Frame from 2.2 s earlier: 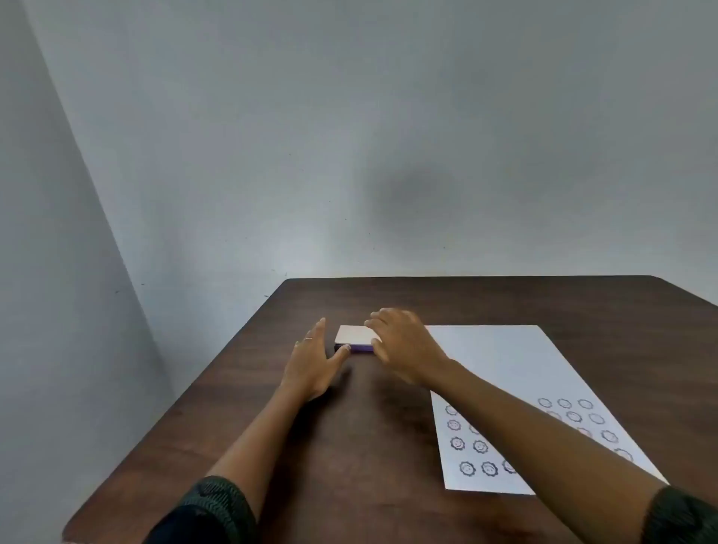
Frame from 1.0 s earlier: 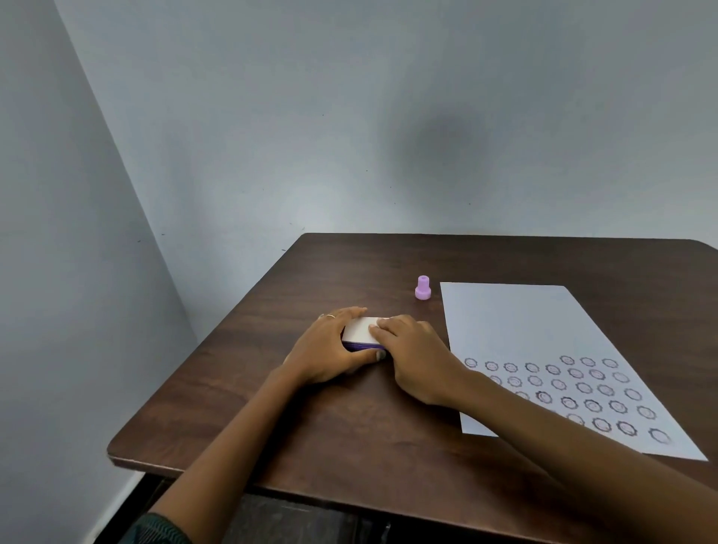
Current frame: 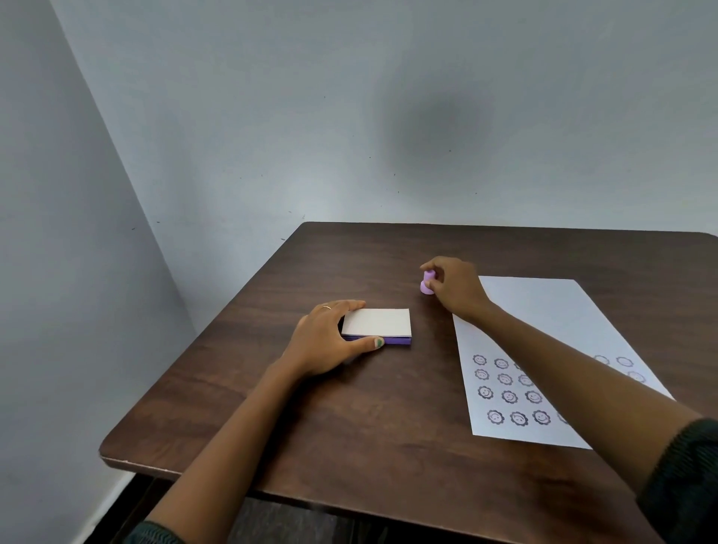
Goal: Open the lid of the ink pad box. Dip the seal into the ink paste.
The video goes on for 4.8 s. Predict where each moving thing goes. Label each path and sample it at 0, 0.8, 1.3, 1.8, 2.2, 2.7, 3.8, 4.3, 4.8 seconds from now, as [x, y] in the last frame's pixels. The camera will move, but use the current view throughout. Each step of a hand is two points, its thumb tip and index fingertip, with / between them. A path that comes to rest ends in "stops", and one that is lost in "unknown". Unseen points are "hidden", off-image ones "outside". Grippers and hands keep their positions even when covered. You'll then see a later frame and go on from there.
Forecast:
small pink seal stamp: [427, 282] [437, 318] [437, 319] [437, 319] [437, 319] [437, 319] [437, 319] [460, 294] [487, 269]
round stamp cap with yellow smiley: [426, 292] [435, 330] [435, 330] [436, 330] [436, 330] [436, 330] [436, 330] [451, 302] [471, 272]
left hand: [379, 337]/[364, 298] [380, 338]/[365, 301] [380, 341]/[361, 294] [375, 341]/[363, 298] [379, 340]/[358, 295] [376, 341]/[349, 286] [377, 342]/[357, 289] [379, 302]/[369, 273] [478, 282]/[474, 256]
right hand: [428, 276]/[423, 269] [437, 315]/[430, 299] [415, 310]/[414, 283] [396, 328]/[392, 309] [400, 284]/[402, 297] [404, 269]/[398, 274] [411, 301]/[413, 294] [457, 284]/[455, 278] [485, 257]/[473, 262]

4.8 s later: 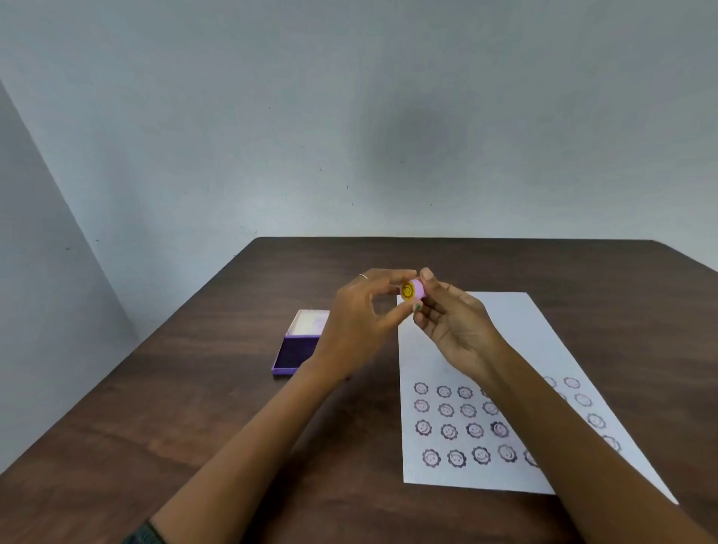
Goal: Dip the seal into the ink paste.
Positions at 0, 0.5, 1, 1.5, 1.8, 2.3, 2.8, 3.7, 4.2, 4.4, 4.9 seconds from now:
small pink seal stamp: [418, 288] [409, 287] [420, 293] [407, 301] [371, 318] [274, 343] [268, 351] [269, 357] stops
round stamp cap with yellow smiley: [408, 290] [399, 286] [385, 331] [380, 338] stops
left hand: [416, 301]/[413, 273] [404, 290]/[398, 266] [395, 323]/[392, 309] [346, 295]/[341, 279] [285, 366]/[289, 314] [289, 376]/[287, 321] [289, 375]/[284, 313] stops
right hand: [423, 273]/[412, 278] [419, 280]/[416, 273] [424, 280]/[429, 277] [412, 286]/[417, 279] [377, 304]/[381, 286] [278, 340]/[285, 325] [276, 349]/[278, 333] [280, 346]/[277, 332] stops

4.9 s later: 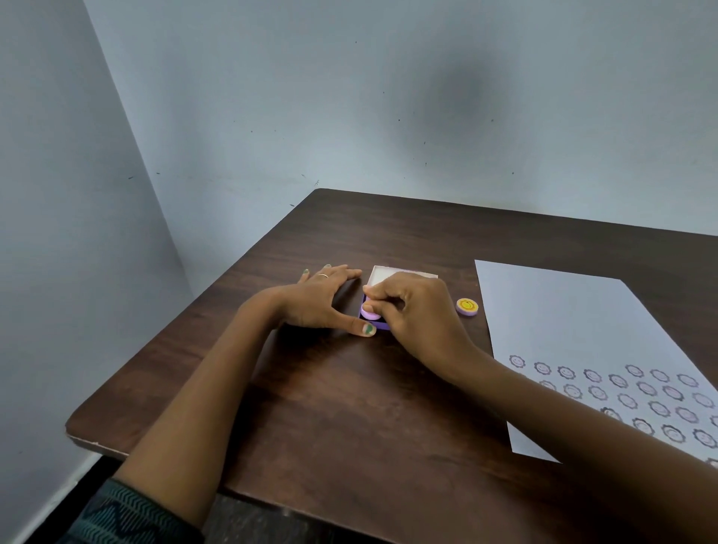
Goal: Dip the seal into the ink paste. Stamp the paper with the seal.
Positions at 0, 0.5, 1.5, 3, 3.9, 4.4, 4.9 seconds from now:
small pink seal stamp: [370, 308] [371, 309] [370, 309] [453, 255] [514, 255] [668, 300] [628, 345]
left hand: [372, 328]/[363, 270] [372, 328]/[363, 270] [372, 328]/[363, 271] [376, 329]/[363, 267] [383, 329]/[359, 256] [597, 365]/[556, 286] [595, 423]/[575, 324]
right hand: [370, 298]/[366, 290] [370, 298]/[367, 291] [370, 299]/[368, 293] [466, 256]/[461, 249] [533, 256]/[521, 244] [688, 297]/[673, 279] [626, 347]/[617, 318]

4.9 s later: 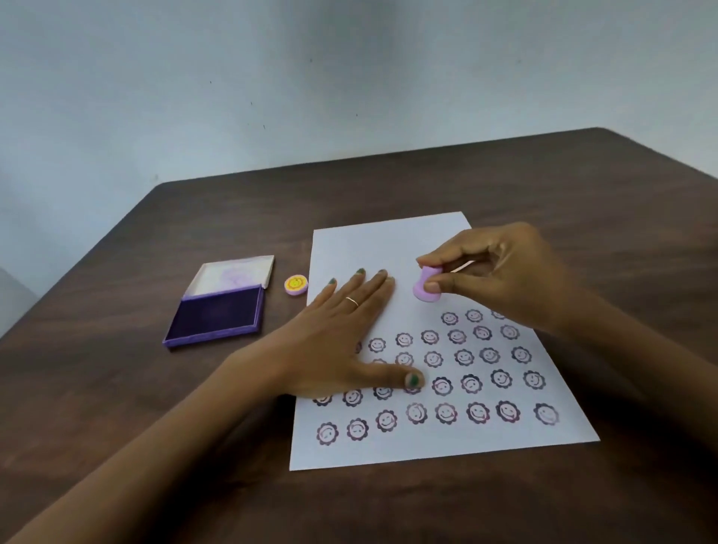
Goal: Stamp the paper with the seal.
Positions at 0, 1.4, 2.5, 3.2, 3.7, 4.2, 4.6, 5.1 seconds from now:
small pink seal stamp: [429, 284] [417, 318] [417, 322] [416, 321] [417, 321] [430, 296] [449, 252] [335, 174]
left hand: [408, 376]/[398, 270] [401, 383]/[392, 277] [409, 386]/[390, 277] [403, 383]/[388, 277] [402, 384]/[389, 279] [400, 384]/[389, 280] [400, 384]/[388, 279] [337, 277]/[322, 218]
right hand: [424, 287]/[417, 258] [413, 322]/[400, 294] [409, 320]/[405, 296] [411, 319]/[408, 291] [409, 317]/[407, 288] [427, 296]/[427, 262] [465, 239]/[458, 229] [342, 163]/[342, 154]

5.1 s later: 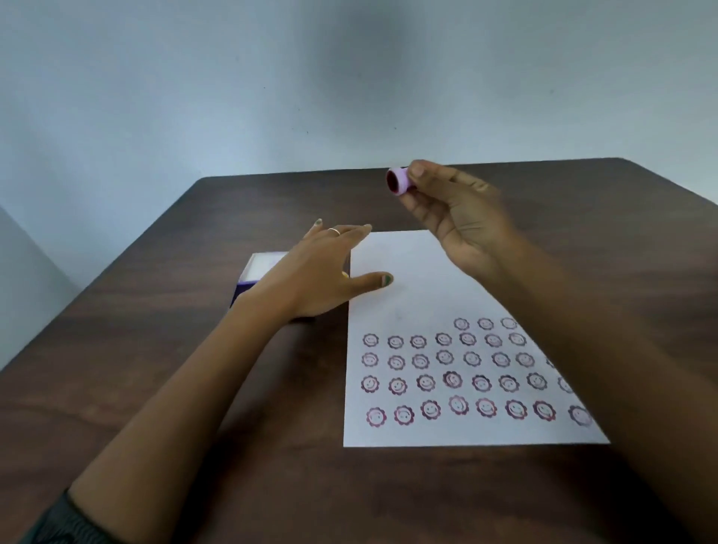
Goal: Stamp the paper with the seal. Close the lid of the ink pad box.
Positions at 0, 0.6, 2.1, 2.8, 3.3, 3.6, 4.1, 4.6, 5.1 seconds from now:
purple ink pad box with white lid: [256, 278] [256, 278] [256, 278] [256, 278] [256, 278] [256, 278] [256, 278] [256, 278] [279, 288]
small pink seal stamp: [401, 181] [393, 214] [387, 215] [385, 218] [385, 221] [377, 234] [339, 257] [328, 262] [328, 262]
round stamp cap with yellow smiley: [339, 279] [339, 279] [370, 218] [372, 220] [373, 227] [371, 242] [348, 266] stops
left hand: [391, 273]/[376, 219] [354, 288]/[351, 267] [367, 221]/[361, 203] [371, 224]/[359, 206] [364, 214]/[355, 189] [272, 248]/[248, 217] [257, 329]/[250, 255] [258, 331]/[252, 255] [257, 328]/[256, 254]
right hand: [410, 171]/[407, 164] [399, 207]/[401, 196] [395, 210]/[394, 196] [390, 213]/[392, 200] [388, 214]/[394, 202] [377, 225]/[386, 212] [342, 249]/[344, 230] [322, 235]/[333, 222] [298, 246]/[299, 244]

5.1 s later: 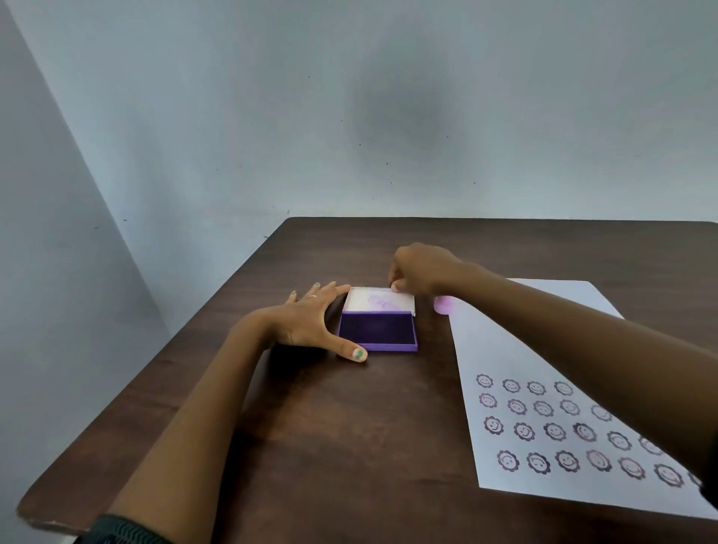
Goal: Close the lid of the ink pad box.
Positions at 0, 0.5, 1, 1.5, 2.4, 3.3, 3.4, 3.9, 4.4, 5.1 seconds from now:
purple ink pad box with white lid: [379, 321] [379, 319] [376, 317] [375, 330] [374, 327] [371, 326] [370, 326] [380, 324] [387, 326] [370, 281]
left hand: [364, 357]/[354, 288] [367, 352]/[347, 279] [369, 354]/[352, 285] [365, 355]/[358, 291] [357, 349]/[364, 309] [359, 344]/[368, 307] [362, 343]/[370, 307] [388, 329]/[383, 299] [369, 333]/[379, 298] [348, 286]/[362, 264]
right hand: [394, 283]/[393, 281] [391, 274]/[388, 277] [387, 264]/[380, 268] [388, 312]/[376, 311] [378, 343]/[366, 299] [379, 339]/[376, 303] [378, 336]/[374, 303] [397, 330]/[387, 327] [405, 336]/[393, 326] [428, 302]/[428, 277]

